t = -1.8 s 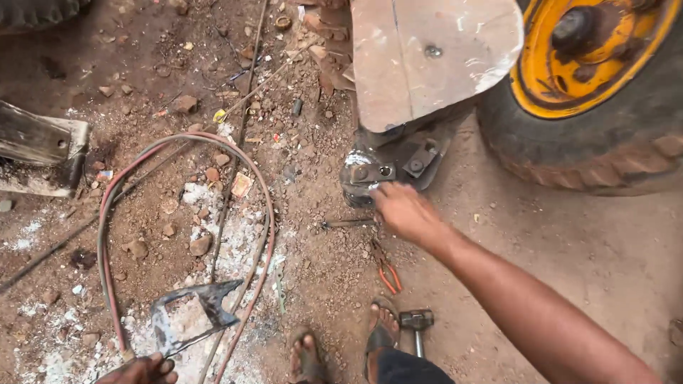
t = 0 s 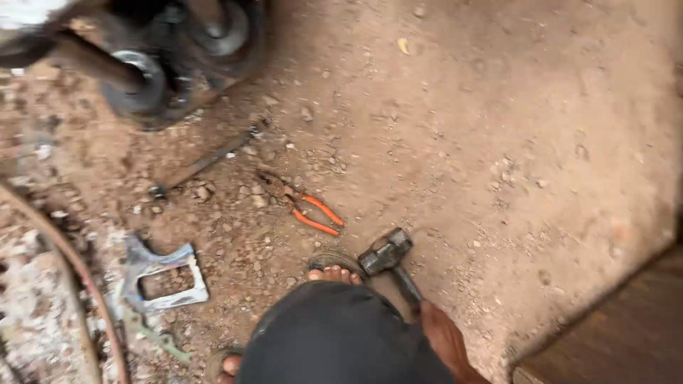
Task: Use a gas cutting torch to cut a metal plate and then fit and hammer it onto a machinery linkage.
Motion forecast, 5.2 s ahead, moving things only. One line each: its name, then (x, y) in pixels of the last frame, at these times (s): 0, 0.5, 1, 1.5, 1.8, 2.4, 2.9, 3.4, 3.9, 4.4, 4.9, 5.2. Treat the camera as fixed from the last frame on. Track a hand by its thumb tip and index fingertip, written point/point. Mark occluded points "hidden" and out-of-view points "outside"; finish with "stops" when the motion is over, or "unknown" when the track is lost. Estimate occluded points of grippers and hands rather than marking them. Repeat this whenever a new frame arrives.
steel-handled sledge hammer: (393, 262) (382, 217) (65, 337) (176, 261) (254, 229) (227, 248) (154, 223) (135, 274) (196, 215) (368, 170) (262, 179) (295, 185)
steel pivot pin with flat tab: (101, 62) (101, 62) (101, 62) (63, 9) (101, 11) (88, 20) (63, 20) (66, 28) (77, 30) outside stops
left hand: (91, 201)/(104, 204) outside/(20, 254) outside outside (26, 25)/outside (11, 45)/outside outside outside outside outside (78, 240)/(79, 227) (62, 227)/(69, 216)
right hand: (409, 334)/(410, 328) (376, 260)/(365, 243) (152, 321)/(140, 296) (246, 281)/(233, 261) (304, 261)/(293, 239) (280, 264)/(274, 249) (235, 241)/(220, 222) (217, 274)/(201, 257) (265, 243)/(246, 213) (386, 202)/(391, 190) (299, 213)/(301, 195) (332, 213)/(334, 190)

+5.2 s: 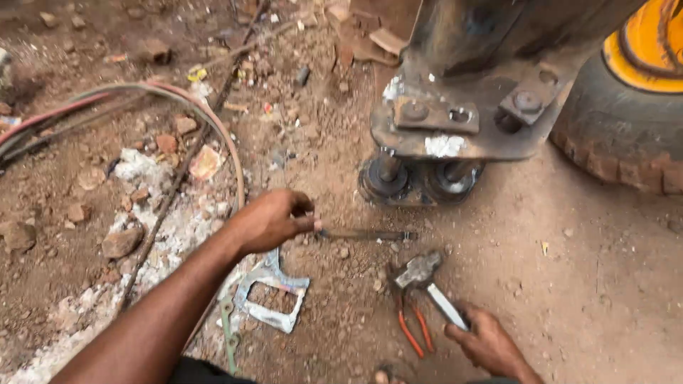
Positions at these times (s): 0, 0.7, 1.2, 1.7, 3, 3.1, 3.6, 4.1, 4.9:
steel-handled sledge hammer: (429, 284) (379, 223) (395, 213) (390, 221) (482, 316) (482, 319) (503, 316) stops
steel pivot pin with flat tab: (419, 118) (419, 118) (419, 118) (456, 103) (405, 198) (371, 270) outside (230, 378) (230, 378)
left hand: (316, 220)/(308, 211) (393, 240)/(392, 244) (392, 233)/(392, 224) (474, 112)/(461, 41) (343, 143)/(302, 168) (286, 199)/(253, 222) outside (256, 318)/(253, 332) (306, 335)/(299, 339)
right hand: (449, 326)/(452, 307) (386, 244)/(379, 250) (390, 235)/(380, 233) (380, 239)/(382, 237) (503, 351)/(506, 348) (495, 341)/(497, 338) (463, 329)/(463, 310) (486, 363)/(491, 345) (473, 367)/(477, 352)

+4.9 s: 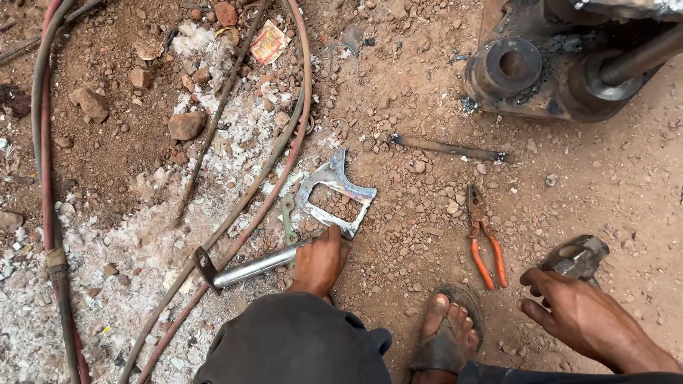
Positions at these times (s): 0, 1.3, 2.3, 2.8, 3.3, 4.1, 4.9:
cut metal plate with rectangular slot: (334, 197) (310, 110) outside outside outside outside outside
left hand: (341, 240)/(334, 242) (275, 92)/(275, 95) outside outside (485, 224)/(476, 220) (501, 243)/(480, 215) (490, 248)/(484, 212)
right hand: (527, 304)/(534, 289) (535, 323)/(539, 302) (540, 268)/(538, 265) outside outside outside outside

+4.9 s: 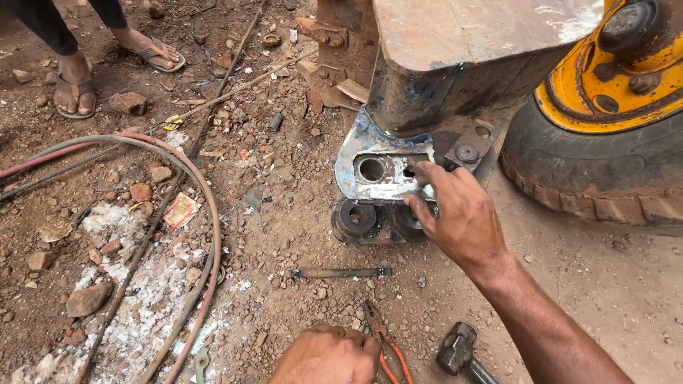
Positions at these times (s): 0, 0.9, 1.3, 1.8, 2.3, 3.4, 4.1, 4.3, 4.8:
cut metal plate with rectangular slot: (384, 165) (384, 166) (385, 168) (371, 181) (376, 174) stops
steel pivot pin with flat tab: outside outside outside outside outside (326, 349) (518, 127) (538, 83) (442, 130)
left hand: (368, 374)/(364, 345) (369, 375)/(358, 355) (373, 377)/(362, 350) (157, 318)/(158, 305) outside (361, 238)/(375, 265) (485, 108)/(560, 115) (496, 93)/(584, 96) (417, 132)/(481, 125)
right hand: (407, 204)/(420, 166) (406, 201)/(426, 168) (406, 201)/(427, 170) (409, 217)/(422, 194) (421, 297)/(424, 272) outside/(313, 364) (588, 170)/(616, 37) (604, 81)/outside (478, 128)/(455, 56)

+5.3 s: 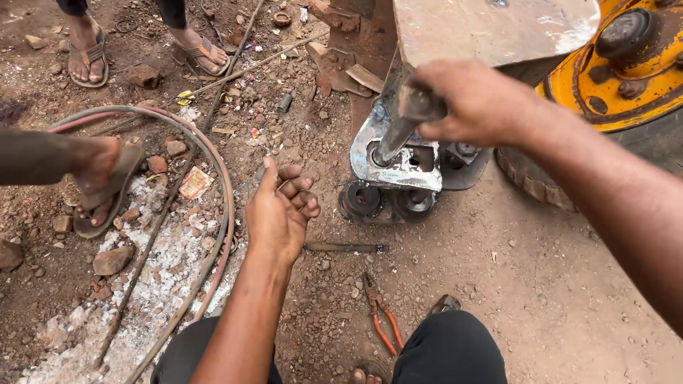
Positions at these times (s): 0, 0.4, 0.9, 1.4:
steel pivot pin with flat tab: (402, 126) (392, 147) (386, 148) (382, 158)
left hand: (266, 162)/(299, 175) (253, 163)/(286, 178) (252, 162)/(289, 180) (258, 159)/(297, 179)
right hand: (419, 131)/(413, 93) (403, 164)/(398, 118) (403, 161)/(389, 120) (397, 165)/(396, 147)

